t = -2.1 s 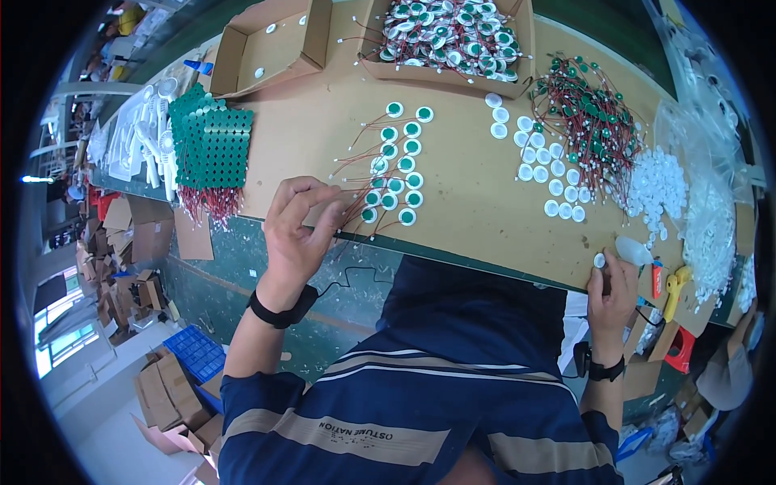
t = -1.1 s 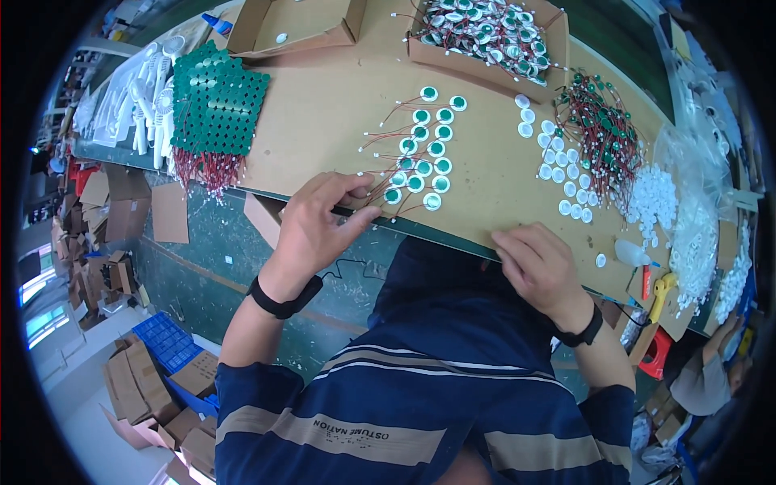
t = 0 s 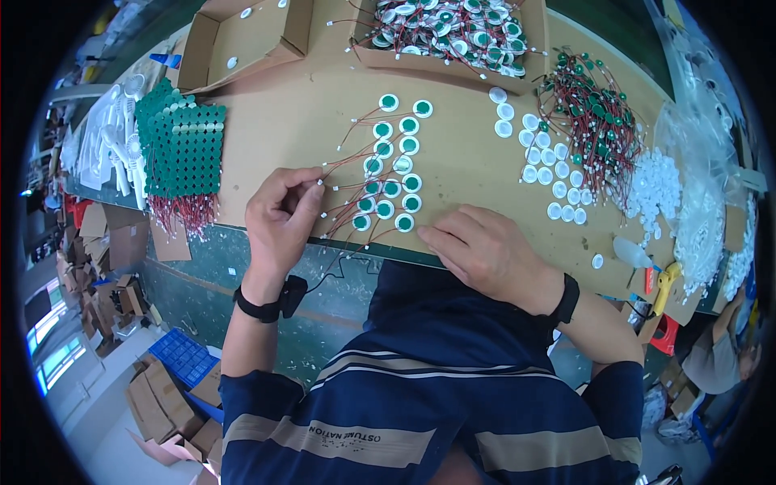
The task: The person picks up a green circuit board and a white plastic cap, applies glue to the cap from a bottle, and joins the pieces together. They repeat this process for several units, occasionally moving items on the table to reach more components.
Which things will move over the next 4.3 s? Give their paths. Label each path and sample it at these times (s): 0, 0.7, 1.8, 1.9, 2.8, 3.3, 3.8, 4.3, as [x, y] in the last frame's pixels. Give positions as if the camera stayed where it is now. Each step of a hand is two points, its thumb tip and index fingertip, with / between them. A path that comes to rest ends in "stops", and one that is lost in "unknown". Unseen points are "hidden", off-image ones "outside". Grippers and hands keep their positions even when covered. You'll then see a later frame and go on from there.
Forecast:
bunch of wired green boards in white caps: [382, 137] [382, 137] [385, 135] [386, 135] [377, 106] [425, 4] hidden hidden
left hand: [316, 186]/[316, 174] [308, 157]/[295, 117] [360, 146]/[368, 110] [361, 146]/[370, 112] [334, 125]/[344, 112] [372, 11]/[386, 1] outside [346, 164]/[347, 135]

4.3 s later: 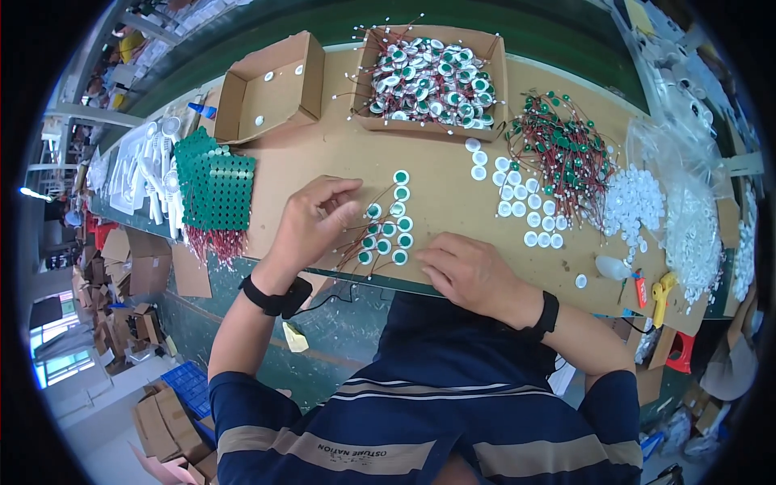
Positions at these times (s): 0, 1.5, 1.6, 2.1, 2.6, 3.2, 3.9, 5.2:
bunch of wired green boards in white caps: [398, 207] [404, 207] [405, 206] [407, 207] [404, 206] [406, 204] [426, 110] [451, 64]
left hand: [354, 211]/[355, 187] [379, 221]/[393, 197] [381, 218]/[394, 199] [383, 213]/[396, 197] [380, 209]/[385, 197] [377, 208]/[381, 198] [384, 120]/[383, 112] [425, 58]/[422, 51]
right hand: [431, 273]/[419, 261] [469, 284]/[460, 250] [473, 287]/[463, 256] [480, 289]/[470, 264] [479, 288]/[470, 266] stops

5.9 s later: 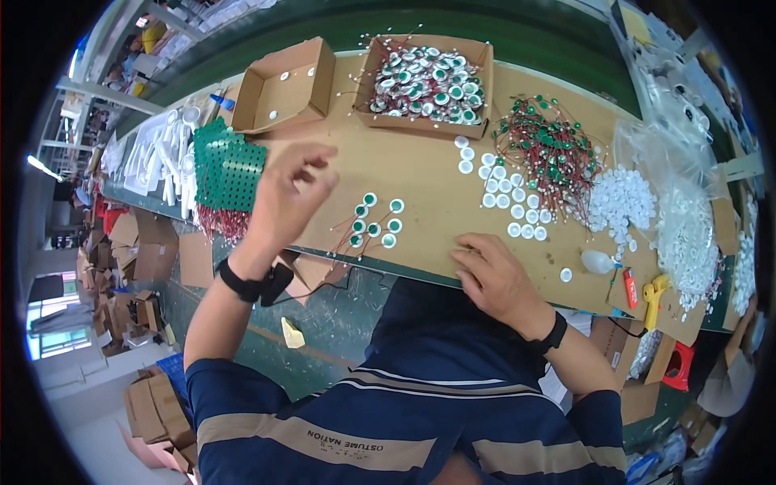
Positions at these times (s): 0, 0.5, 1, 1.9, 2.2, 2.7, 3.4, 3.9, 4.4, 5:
bunch of wired green boards in white caps: [363, 227] [363, 227] [364, 226] [344, 183] [375, 86] [403, 72] [399, 78] hidden hidden hidden
left hand: [332, 178]/[328, 147] [343, 253]/[346, 213] [344, 237]/[345, 229] [313, 188]/[314, 185] [340, 90]/[339, 86] [388, 69]/[388, 64] [384, 78]/[384, 69] [340, 132]/[340, 121] [374, 252]/[373, 221] [365, 244]/[369, 237]

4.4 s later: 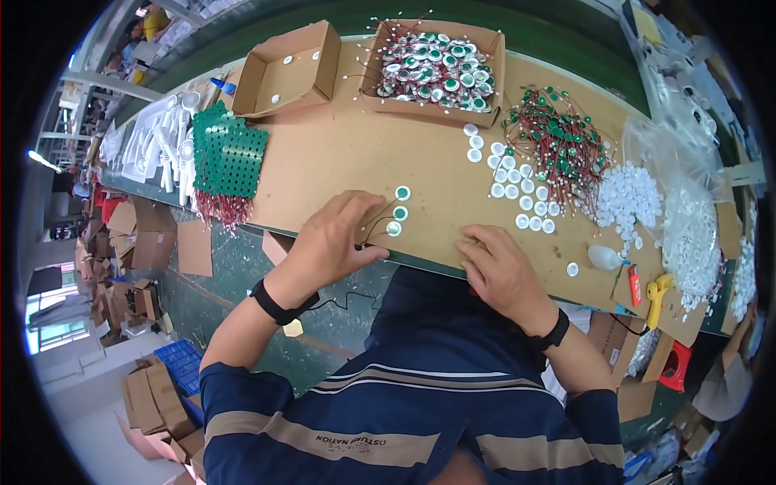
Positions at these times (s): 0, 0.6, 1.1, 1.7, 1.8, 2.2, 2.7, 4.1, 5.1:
wired green board in white cap: [394, 228] [393, 228] [385, 213] [386, 213] [387, 213] [389, 215] [387, 213] [398, 215] [403, 224]
white plastic cap: [400, 213] [400, 213] [400, 213] [400, 213] [400, 213] [400, 213] [405, 219] [428, 231] [427, 235]
left hand: [378, 239]/[377, 207] [368, 231]/[373, 224] [357, 214]/[363, 210] [361, 213]/[365, 207] [363, 214]/[367, 207] [374, 214]/[383, 202] [373, 214]/[384, 203] [383, 215]/[390, 202] [389, 228]/[399, 213]
right hand: [469, 264]/[464, 245] [469, 267]/[463, 246] [468, 269]/[463, 248] [465, 268]/[458, 246] [457, 266]/[449, 243] [429, 238]/[419, 213] [417, 232]/[413, 214] [434, 240]/[430, 220] [428, 242]/[423, 221]

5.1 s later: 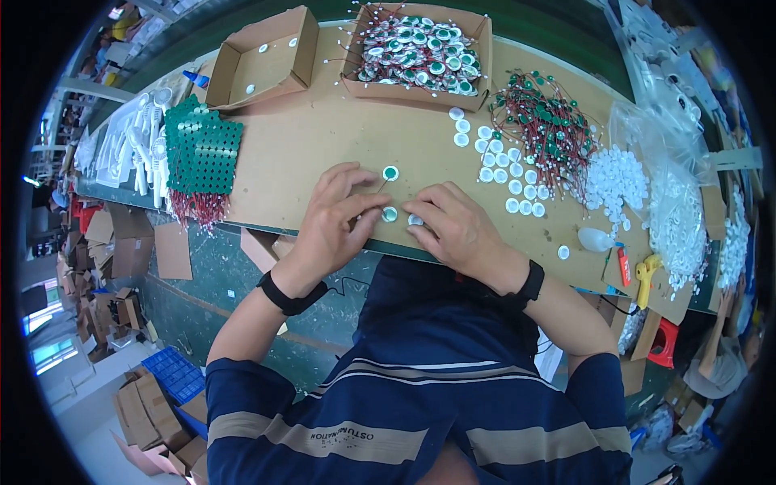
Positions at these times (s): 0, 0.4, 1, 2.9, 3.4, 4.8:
wired green board in white cap: [390, 173] [390, 173] [390, 173] [410, 82] [416, 81] hidden
white plastic cap: [416, 221] [416, 221] [416, 221] [416, 221] [416, 221] [469, 227]
left hand: [374, 218]/[383, 202] [376, 223]/[384, 207] [381, 225]/[386, 207] [385, 83]/[387, 76] [391, 82]/[393, 73] [460, 234]/[463, 216]
right hand: [415, 231]/[409, 209] [405, 233]/[401, 212] [402, 224]/[403, 215] [464, 234]/[467, 231] [463, 235]/[466, 231] [517, 249]/[512, 253]

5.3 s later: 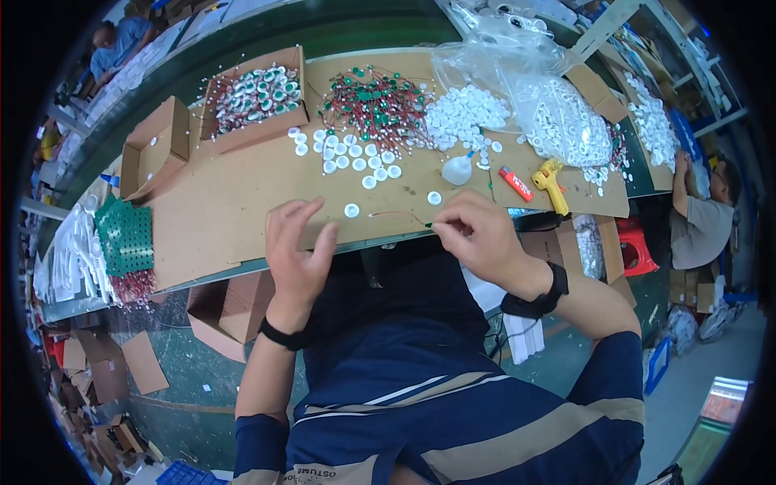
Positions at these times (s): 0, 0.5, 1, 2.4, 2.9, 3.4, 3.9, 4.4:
round green circuit board with red wire: [430, 226] [416, 288] [392, 267] [355, 212] [353, 212] [356, 212] [357, 210] hidden
left hand: [336, 228]/[317, 203] [398, 289]/[403, 278] [384, 274]/[382, 267] [344, 223]/[344, 206] [344, 223]/[344, 209] stops
right hand: [437, 228]/[439, 225] [442, 291]/[422, 291] [401, 268]/[400, 263] [359, 218]/[358, 207] [361, 216]/[359, 205] [362, 215]/[361, 206] stops

